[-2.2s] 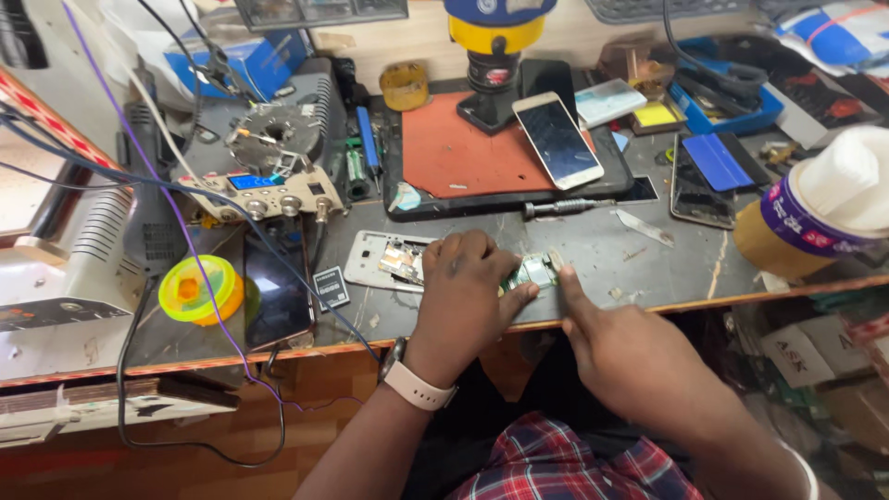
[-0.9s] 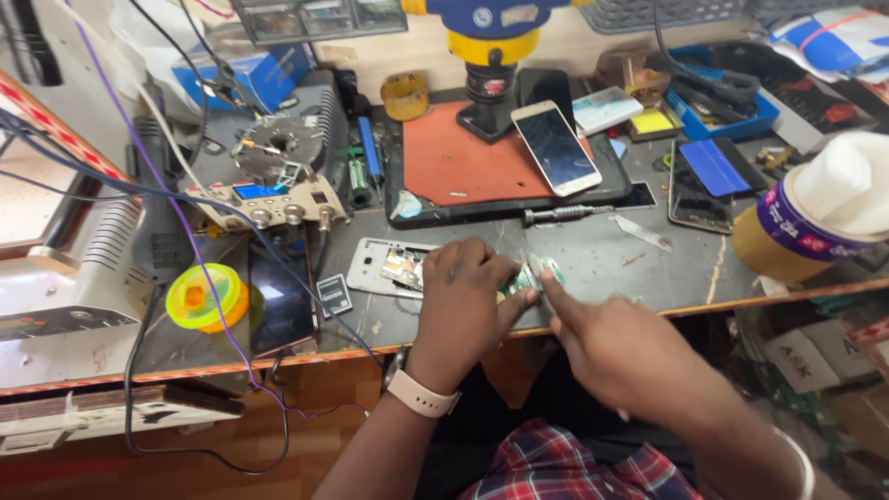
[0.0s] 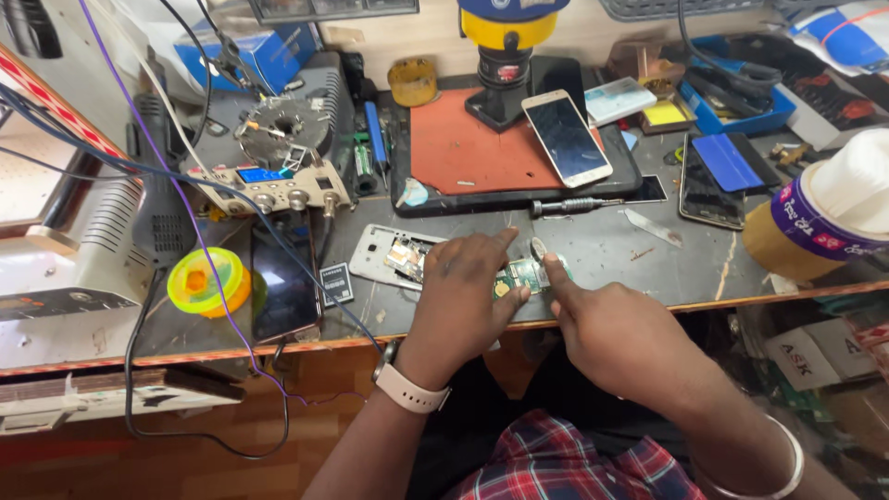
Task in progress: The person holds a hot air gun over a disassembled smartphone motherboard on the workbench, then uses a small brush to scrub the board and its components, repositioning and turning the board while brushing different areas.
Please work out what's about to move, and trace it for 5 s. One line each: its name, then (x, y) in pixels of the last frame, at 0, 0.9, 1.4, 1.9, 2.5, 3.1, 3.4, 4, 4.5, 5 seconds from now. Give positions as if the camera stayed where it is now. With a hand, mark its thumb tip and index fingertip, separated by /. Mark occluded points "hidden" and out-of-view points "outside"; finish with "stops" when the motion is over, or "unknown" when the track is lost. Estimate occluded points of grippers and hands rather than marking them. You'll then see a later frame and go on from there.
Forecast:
orange and white toothbrush: (540, 253) (529, 273) (535, 265) (533, 259) (526, 265) (534, 270) (536, 279) (528, 269) (518, 261) (520, 281)
left hand: (528, 297)/(515, 230) (527, 296)/(519, 250) (528, 297)/(518, 255) (527, 295)/(519, 255) (528, 297)/(519, 250) (529, 298)/(521, 270) (529, 298)/(520, 265) (516, 303)/(519, 239) (514, 303)/(504, 272) (511, 299)/(503, 270)
right hand: (559, 321)/(548, 262) (555, 328)/(539, 266) (556, 328)/(540, 265) (558, 330)/(539, 266) (559, 329)/(536, 263) (565, 329)/(546, 266) (565, 340)/(548, 277) (554, 338)/(536, 274) (545, 325)/(528, 267) (545, 340)/(526, 275)

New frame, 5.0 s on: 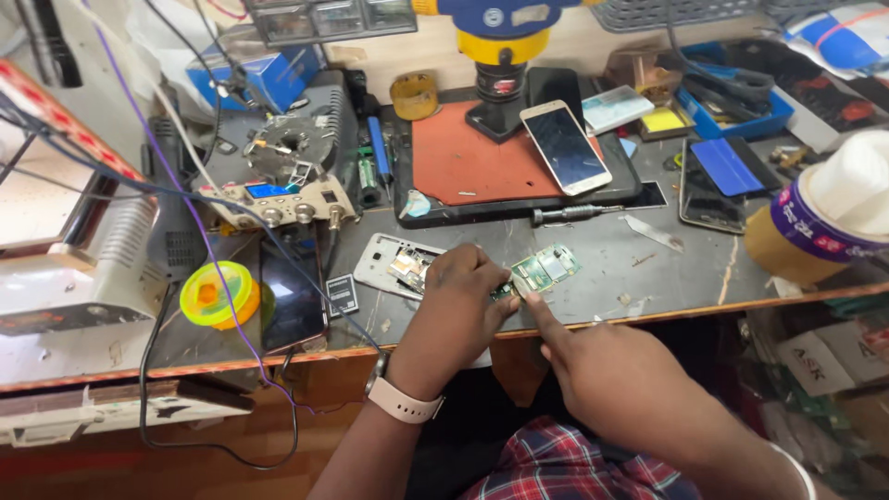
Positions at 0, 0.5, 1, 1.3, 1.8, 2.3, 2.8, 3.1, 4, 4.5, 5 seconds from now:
orange and white toothbrush: (524, 289) (517, 268) (519, 283) (523, 285) (530, 282) (535, 269) (534, 281) (532, 281) (520, 285) (521, 279) (519, 266)
left hand: (515, 306)/(507, 278) (516, 307)/(506, 249) (515, 306)/(507, 255) (518, 305)/(510, 267) (519, 305)/(510, 285) (519, 307)/(510, 287) (515, 308)/(508, 285) (515, 307)/(507, 281) (513, 305)/(509, 266) (514, 305)/(508, 261) (514, 307)/(508, 274)

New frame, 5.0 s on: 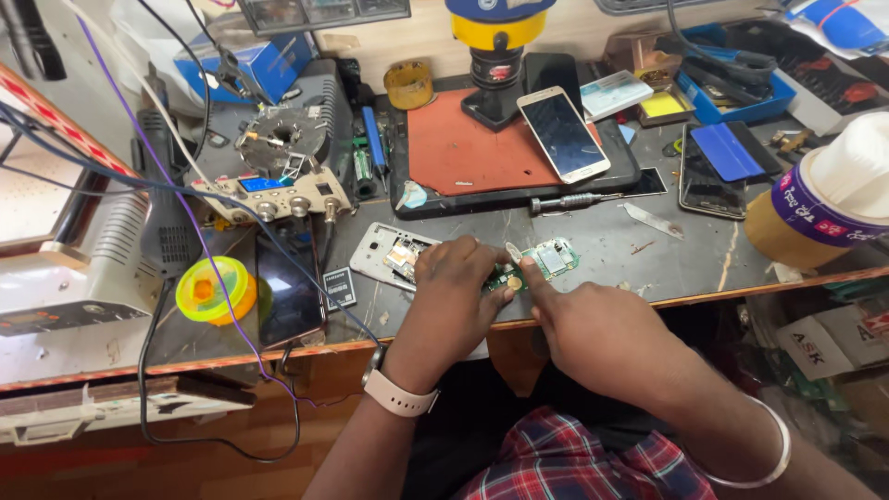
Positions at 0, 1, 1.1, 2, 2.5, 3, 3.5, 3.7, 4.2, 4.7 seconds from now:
orange and white toothbrush: (517, 256) (517, 275) (521, 273) (526, 279) (527, 265) (534, 272) (572, 243) (619, 246) (601, 237) (611, 236)
left hand: (511, 296)/(505, 263) (510, 295)/(499, 279) (509, 295)/(498, 280) (512, 296)/(499, 281) (511, 297)/(511, 270) stops
right hand: (539, 331)/(525, 269) (555, 337)/(530, 265) (558, 339)/(532, 268) (553, 339)/(531, 274) (559, 327)/(532, 267) (559, 327)/(536, 265) (615, 289)/(571, 234) (636, 273)/(589, 242) (606, 263)/(570, 251) (622, 259)/(589, 237)

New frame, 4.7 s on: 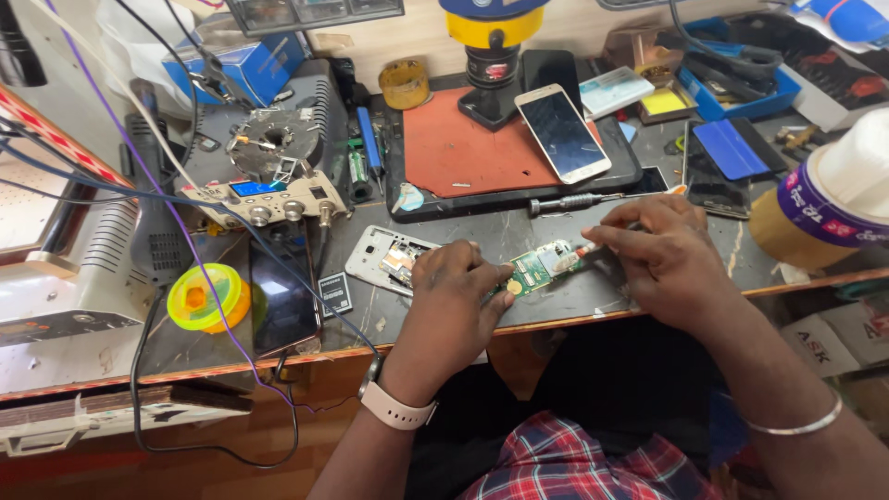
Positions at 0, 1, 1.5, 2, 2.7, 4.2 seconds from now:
green phone motherboard: (539, 268) (539, 266) (541, 265) (550, 282) (545, 282) (527, 319)
orange and white toothbrush: (611, 235) (561, 254) (592, 243) (550, 207) (547, 213) (559, 246)
left hand: (511, 302)/(510, 273) (508, 296)/(496, 258) (517, 298)/(493, 250) (506, 301)/(508, 264) (499, 299)/(497, 261) (530, 313)/(492, 276)
right hand: (622, 258)/(589, 236) (588, 281)/(570, 250) (589, 262)/(564, 256) (555, 226)/(538, 235) (558, 237)/(536, 234) (567, 264)/(534, 257)

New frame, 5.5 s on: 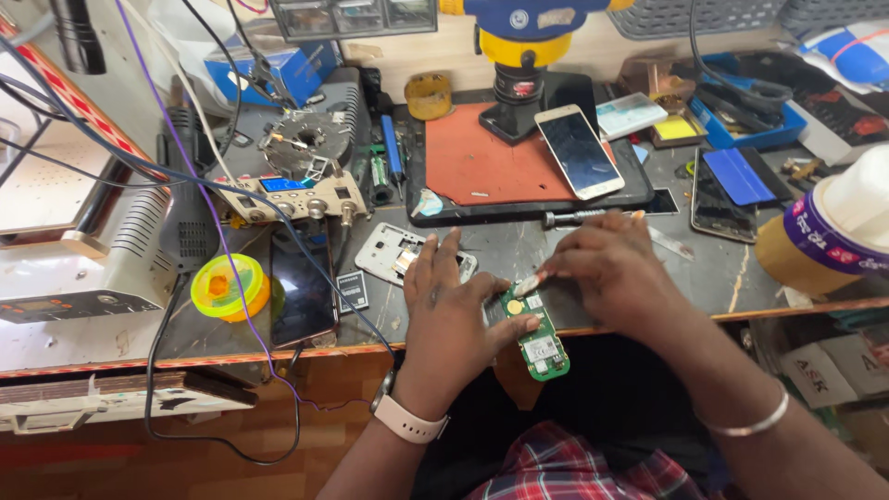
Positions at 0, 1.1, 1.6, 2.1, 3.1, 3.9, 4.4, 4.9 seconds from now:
green phone motherboard: (536, 333) (533, 332) (533, 332) (536, 333) (535, 332) (536, 335) (537, 331) (533, 299)
orange and white toothbrush: (572, 257) (579, 265) (570, 267) (566, 264) (577, 272) (570, 255) (582, 264) (599, 265)
left hand: (537, 327)/(500, 288) (534, 324)/(497, 287) (535, 325)/(498, 285) (534, 325)/(498, 285) (534, 326)/(499, 287) (536, 326)/(500, 287) (537, 321)/(501, 282) (517, 297)/(496, 257)
right hand: (576, 276)/(545, 273) (577, 282)/(551, 278) (569, 293)/(542, 281) (566, 283)/(539, 277) (582, 286)/(552, 279) (574, 282)/(541, 272) (583, 283)/(555, 275) (616, 281)/(585, 263)

